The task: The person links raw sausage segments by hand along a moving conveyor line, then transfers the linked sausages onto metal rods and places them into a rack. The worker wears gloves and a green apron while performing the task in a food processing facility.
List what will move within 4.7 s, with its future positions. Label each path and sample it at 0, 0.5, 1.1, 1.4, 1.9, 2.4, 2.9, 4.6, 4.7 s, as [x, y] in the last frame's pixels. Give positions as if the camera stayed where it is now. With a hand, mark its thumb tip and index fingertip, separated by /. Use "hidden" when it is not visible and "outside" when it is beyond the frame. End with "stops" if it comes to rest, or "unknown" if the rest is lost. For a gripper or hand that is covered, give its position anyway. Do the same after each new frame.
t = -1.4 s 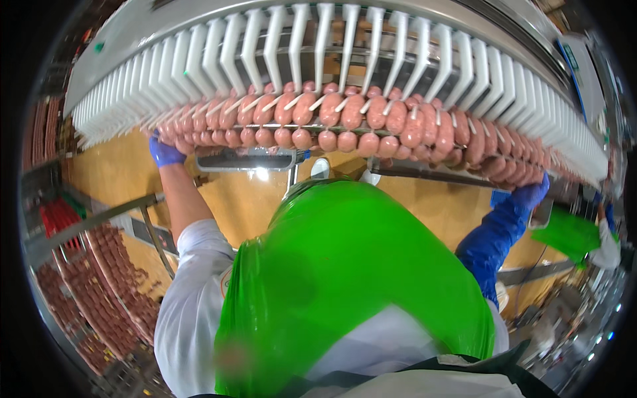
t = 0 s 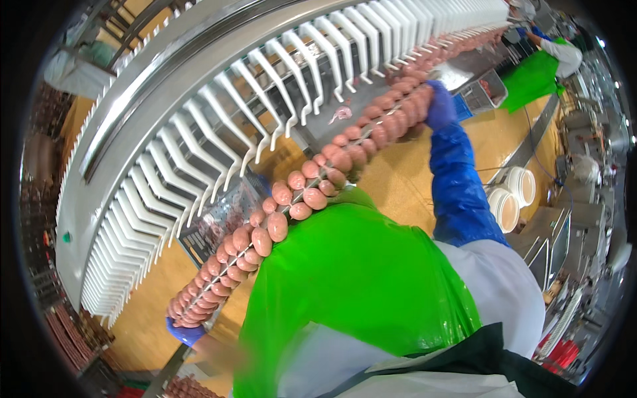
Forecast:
metal rod loaded with sausage links: [304, 191] [305, 154] [325, 135] [325, 139] [329, 129] [331, 127] [361, 130] [338, 354] [336, 357]
left hand: [167, 263]/[173, 250] [353, 94]/[363, 92] [414, 53]/[417, 56] [418, 52]/[419, 55] [382, 69]/[385, 70] [343, 97]/[349, 95] [264, 162]/[273, 154] [382, 393]/[373, 390] [386, 393]/[378, 390]
right hand: [427, 90]/[423, 84] [383, 78]/[377, 81] [407, 77]/[400, 76] [409, 78]/[402, 79] [407, 63]/[402, 55] [395, 66]/[389, 62] [439, 73]/[427, 70] [254, 276]/[238, 293] [240, 292]/[229, 305]

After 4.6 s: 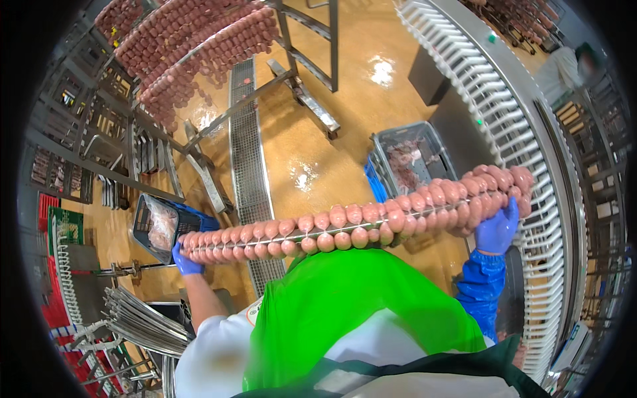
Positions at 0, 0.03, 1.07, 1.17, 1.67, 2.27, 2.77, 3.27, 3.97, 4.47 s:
metal rod loaded with sausage links: [343, 227] [334, 222] [233, 87] [232, 79] [194, 75] [196, 64] [208, 56] [222, 37] [227, 38] [228, 41]
left hand: [181, 240]/[189, 231] [177, 244]/[185, 236] [189, 162]/[196, 156] [168, 192]/[174, 185] [124, 144]/[129, 136] [145, 104]/[138, 109] [153, 112]/[151, 101] [227, 46]/[228, 30] [241, 33]/[244, 25] [251, 35]/[260, 23]
right hand: [518, 203]/[503, 184] [506, 186]/[490, 170] [272, 28]/[268, 29] [268, 24]/[267, 24] [288, 15]/[281, 18] [284, 18]/[283, 19] [271, 26]/[266, 19] [259, 22]/[260, 13] [265, 25]/[268, 21] [299, 45]/[306, 40]

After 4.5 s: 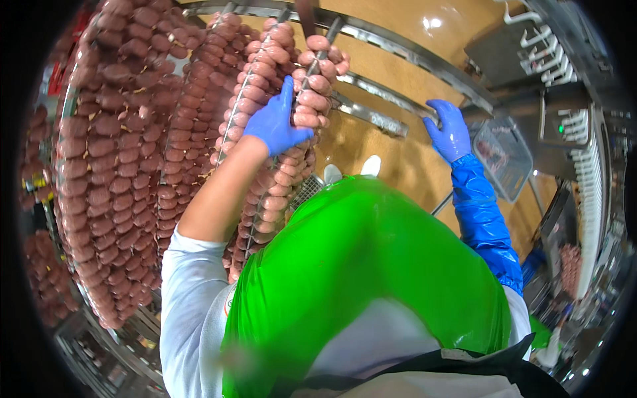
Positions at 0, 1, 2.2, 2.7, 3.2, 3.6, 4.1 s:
metal rod loaded with sausage links: [286, 164] [291, 167] [271, 179] [570, 299] stops
left hand: [315, 119]/[301, 78] [314, 108]/[278, 66] [304, 170]/[299, 158] [288, 100]/[278, 96] [389, 123]/[381, 118] [469, 149]/[461, 144] [527, 225]/[523, 221]
right hand: [427, 117]/[429, 101] [467, 203]/[472, 192] [465, 209]/[468, 198] [480, 222]/[484, 215] [487, 279]/[487, 278] [494, 273]/[492, 272] [408, 297]/[407, 295]

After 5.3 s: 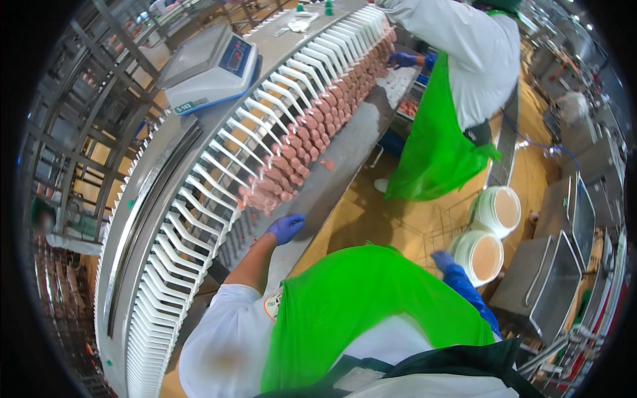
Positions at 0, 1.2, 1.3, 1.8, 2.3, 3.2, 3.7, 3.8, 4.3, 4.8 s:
long chain of raw sausage links: [317, 127] [317, 127] [317, 127] [317, 127] [317, 127] [336, 109] [341, 101] [340, 102] [337, 111] [335, 117]
left hand: [301, 225]/[301, 219] [285, 259]/[284, 258] [281, 260]/[279, 258] [269, 244]/[269, 242] [271, 235]/[271, 234] [310, 256]/[310, 259] [309, 237]/[307, 241] [314, 240]/[312, 244] stops
right hand: [431, 258]/[432, 256] [423, 191]/[424, 194] [417, 186]/[417, 188] [416, 180]/[417, 180] [392, 108]/[390, 108] [381, 106]/[381, 106] [382, 89]/[379, 84] [384, 79]/[382, 74] [380, 67]/[377, 64] [389, 52]/[385, 52]

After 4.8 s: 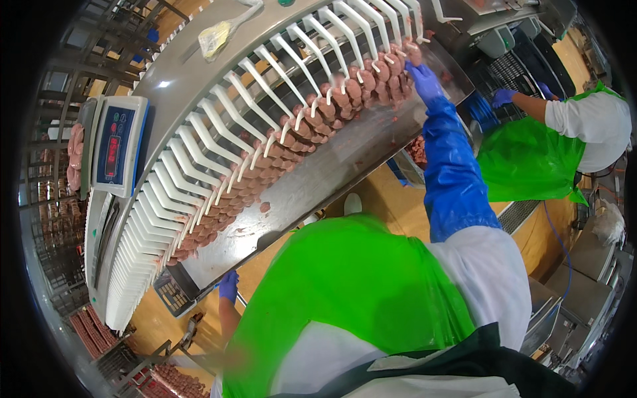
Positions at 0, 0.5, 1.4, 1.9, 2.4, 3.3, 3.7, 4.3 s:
long chain of raw sausage links: [291, 147] [272, 164] [238, 183] [215, 217] [219, 230] [226, 265] [226, 265] [211, 220]
left hand: [234, 273]/[236, 271] [233, 266]/[233, 263] [182, 246]/[178, 239] [167, 276]/[166, 270] [156, 262]/[159, 258] [208, 268]/[203, 259] [199, 260]/[200, 250] [200, 216]/[201, 210]
right hand: [410, 68]/[408, 63] [418, 95]/[423, 87] [405, 270]/[413, 260] [429, 308]/[435, 301] [430, 309]/[435, 301] [387, 324]/[387, 325] [392, 320]/[389, 319] [399, 331]/[400, 326]

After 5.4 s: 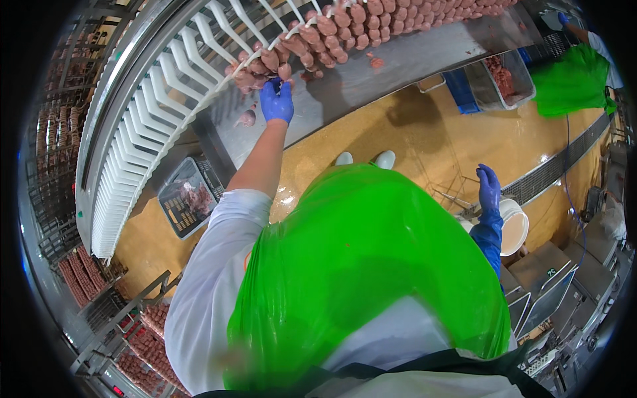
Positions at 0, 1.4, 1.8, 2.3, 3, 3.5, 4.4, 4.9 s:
long chain of raw sausage links: [343, 28] [346, 40] [330, 39] [336, 34] [332, 35] [336, 32] [341, 33] [343, 32]
left hand: [287, 83]/[283, 82] [317, 101]/[338, 96] [319, 93]/[331, 96] [318, 89]/[322, 85] [315, 91]/[320, 82] [314, 92]/[318, 85] [313, 86]/[322, 85] [327, 88]/[334, 91]
right hand: [481, 173]/[480, 167] [439, 147]/[438, 135] [329, 122]/[330, 112] [349, 101]/[353, 92] [334, 127]/[334, 120] [329, 121]/[333, 116] [337, 118]/[343, 120] [339, 118]/[342, 120]

